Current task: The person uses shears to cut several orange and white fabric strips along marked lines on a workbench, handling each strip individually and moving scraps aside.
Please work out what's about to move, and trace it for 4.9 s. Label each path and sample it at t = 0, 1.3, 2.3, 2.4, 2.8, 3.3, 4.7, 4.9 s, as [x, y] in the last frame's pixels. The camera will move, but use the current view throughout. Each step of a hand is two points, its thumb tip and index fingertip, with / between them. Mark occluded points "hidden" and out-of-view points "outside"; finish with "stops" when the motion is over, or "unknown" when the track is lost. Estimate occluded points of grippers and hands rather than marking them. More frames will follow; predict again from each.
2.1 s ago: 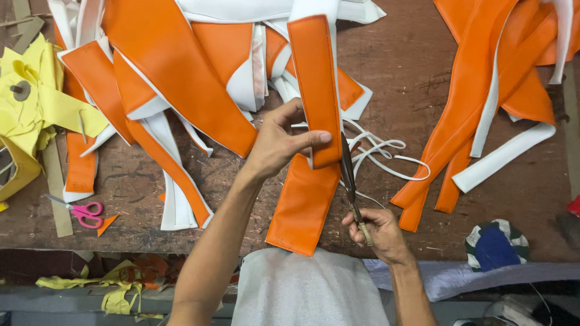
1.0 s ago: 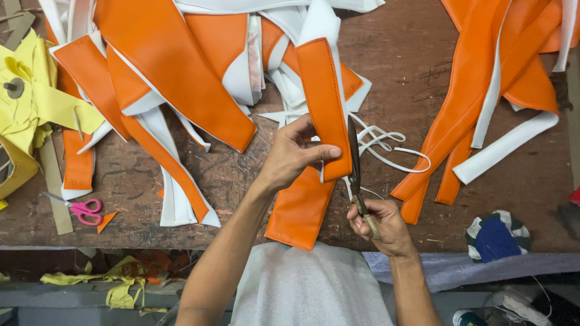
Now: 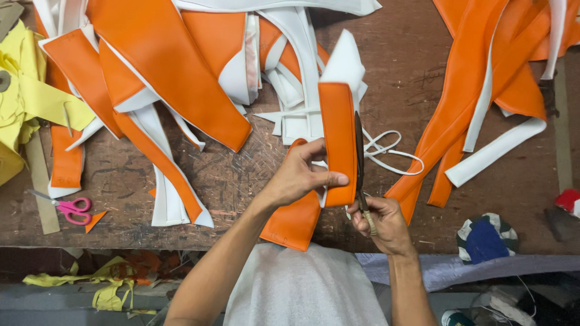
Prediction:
large dark metal shears: [361, 186] [361, 180] [365, 176] [365, 174] [354, 186] [355, 193] [354, 186] [377, 176]
tapered orange fabric strip with white backing: [338, 186] [339, 192] [338, 192] [338, 191] [306, 177] [304, 185] [298, 186] [303, 178]
left hand: [344, 180]/[346, 150] [347, 133]/[343, 114] [351, 147]/[348, 128] [352, 150]/[350, 132] [332, 144]/[338, 140] [330, 162]/[322, 146] [331, 166]/[328, 158] [343, 186]/[335, 173]
right hand: [358, 224]/[352, 212] [357, 224]/[349, 205] [358, 221]/[352, 207] [358, 220]/[352, 206] [363, 231]/[351, 217] [366, 236]/[353, 223] [362, 231]/[357, 224] [369, 217]/[362, 204]

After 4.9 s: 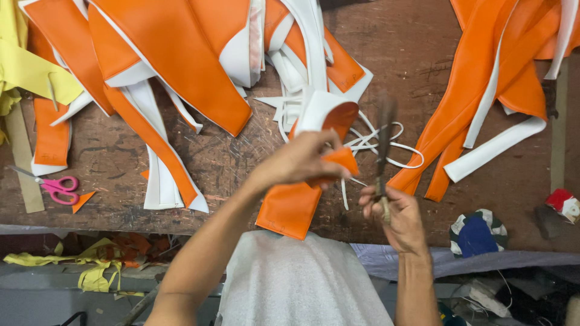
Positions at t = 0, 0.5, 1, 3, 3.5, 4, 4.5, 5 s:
large dark metal shears: [381, 168] [517, 212] hidden hidden [364, 128] [352, 204] [347, 203] [345, 196]
tapered orange fabric strip with white backing: [308, 168] [384, 147] [440, 112] outside [275, 40] [282, 68] stops
tangle of thin white trimmings: [373, 145] [373, 145] [370, 145] [194, 266] hidden hidden hidden hidden
left hand: [350, 177]/[341, 163] [356, 166]/[339, 117] [303, 135]/[303, 124] unknown
right hand: [371, 209]/[364, 196] [486, 209]/[499, 198] outside outside [339, 160]/[341, 156] [362, 240]/[354, 238] [361, 236]/[350, 237] [360, 234]/[350, 236]

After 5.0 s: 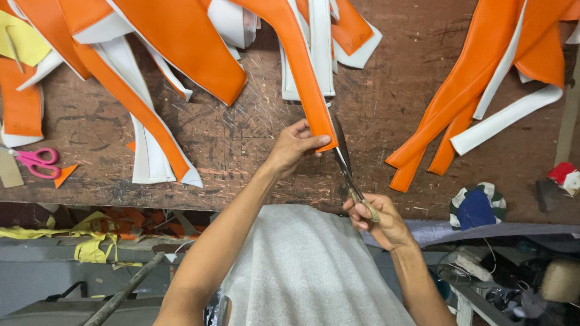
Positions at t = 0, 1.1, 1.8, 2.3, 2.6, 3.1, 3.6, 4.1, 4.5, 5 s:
large dark metal shears: [345, 168] [348, 173] [342, 163] [343, 159] [342, 159] [341, 154] [335, 145] [331, 137] [329, 128] [328, 125]
tapered orange fabric strip with white backing: [279, 18] [283, 23] [281, 21] [280, 20] [279, 21] [275, 21] [268, 22] [264, 26] stops
left hand: [326, 139]/[324, 125] [325, 141]/[326, 127] [319, 129]/[320, 121] [320, 129]/[323, 120] [319, 129]/[323, 120] [319, 134]/[322, 124] [318, 143]/[321, 131] [321, 155]/[323, 142] [325, 164]/[328, 152] [324, 165]/[328, 155]
right hand: [360, 207]/[348, 209] [356, 210]/[351, 209] [350, 198]/[343, 199] [353, 192]/[343, 193] [350, 190]/[345, 190] [346, 190]/[341, 188] [341, 180]/[338, 179] [338, 171]/[334, 168] [338, 163]/[334, 160] [337, 159]/[333, 158]

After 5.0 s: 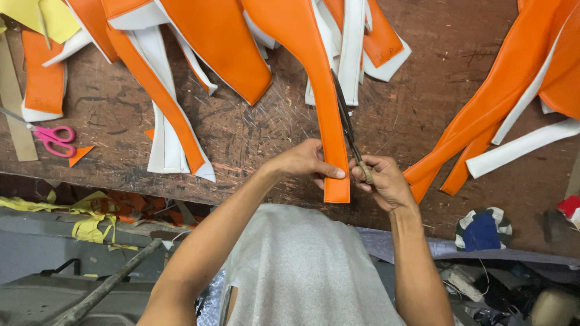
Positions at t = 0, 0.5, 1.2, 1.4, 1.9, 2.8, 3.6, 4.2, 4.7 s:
large dark metal shears: [349, 134] [341, 133] [340, 124] [339, 124] [338, 123] [336, 120] [326, 124] [324, 128] [330, 136]
tapered orange fabric strip with white backing: [299, 33] [296, 34] [295, 45] [294, 49] [292, 56] [296, 68] [294, 81] [296, 79] [304, 92]
left hand: [342, 173]/[345, 163] [324, 95]/[324, 91] [321, 109]/[320, 105] [320, 112]/[320, 107] [325, 132]/[328, 123] [311, 88]/[314, 85] [311, 115]/[313, 116] [304, 101]/[308, 104] [311, 118]/[313, 118]
right hand: [355, 169]/[350, 168] [350, 169]/[340, 170] [346, 162]/[341, 163] [346, 163]/[341, 162] [344, 160]/[340, 158] [340, 155]/[334, 156] [329, 154]/[323, 154] [327, 159]/[319, 160] [328, 157]/[321, 161]

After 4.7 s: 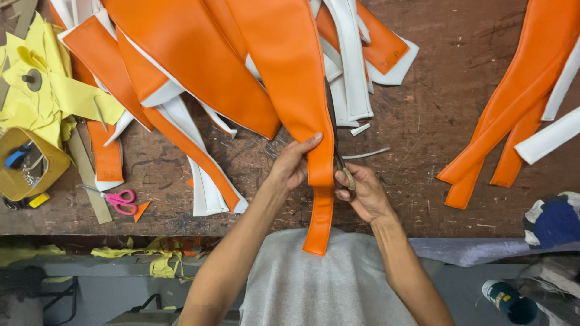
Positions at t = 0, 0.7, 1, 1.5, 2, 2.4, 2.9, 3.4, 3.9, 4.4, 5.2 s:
large dark metal shears: [337, 149] [345, 151] [347, 139] [358, 128] [362, 165] [358, 174] [361, 167] [359, 174] [372, 178] [406, 197] [385, 199]
tapered orange fabric strip with white backing: [304, 110] [313, 121] [320, 127] [320, 134] [329, 154] [330, 149] [330, 151] [330, 153] [331, 160] [349, 185] [348, 188]
left hand: [316, 135]/[320, 133] [326, 147]/[334, 150] [330, 160]/[339, 163] [331, 165]/[336, 171] [320, 112]/[326, 99] [322, 119]/[325, 106] [325, 123]/[326, 112] [331, 125]/[316, 109] [343, 143]/[371, 124] [357, 178]/[358, 154] [358, 181]/[356, 147]
right hand: [339, 172]/[334, 176] [348, 176]/[338, 173] [350, 176]/[342, 173] [346, 168]/[346, 161] [360, 203]/[349, 191] [362, 209]/[348, 202] [361, 197]/[354, 200] [357, 203]/[351, 205] [355, 211]/[359, 200] [412, 236]/[408, 223] [400, 234]/[393, 226]

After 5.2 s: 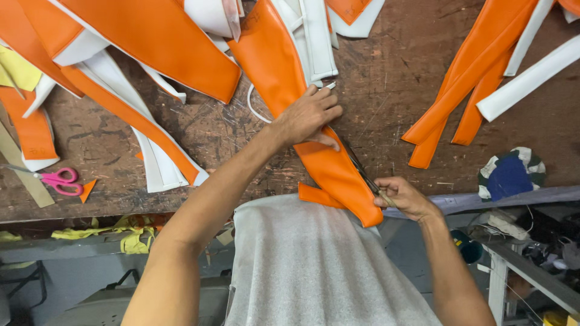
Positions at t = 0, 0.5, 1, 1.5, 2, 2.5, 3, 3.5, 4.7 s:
large dark metal shears: [361, 169] [358, 167] [360, 165] [360, 161] [356, 152] [357, 151] [353, 143] [349, 138] [331, 110]
tapered orange fabric strip with white backing: [324, 161] [322, 161] [321, 161] [319, 154] [319, 153] [319, 150] [317, 149] [317, 148] [309, 140]
left hand: [334, 153]/[332, 116] [336, 152]/[333, 112] [335, 152]/[334, 112] [326, 142]/[322, 98] [327, 141]/[321, 96] [318, 126]/[310, 83] [321, 124]/[312, 82] [313, 113]/[303, 69] [304, 98]/[293, 55]
right hand: [375, 203]/[369, 195] [372, 199]/[369, 193] [373, 200]/[370, 195] [372, 194]/[368, 189] [369, 185]/[367, 182] [370, 183]/[366, 180] [363, 173]/[362, 172] [360, 166]/[358, 165] [344, 142]/[344, 142]

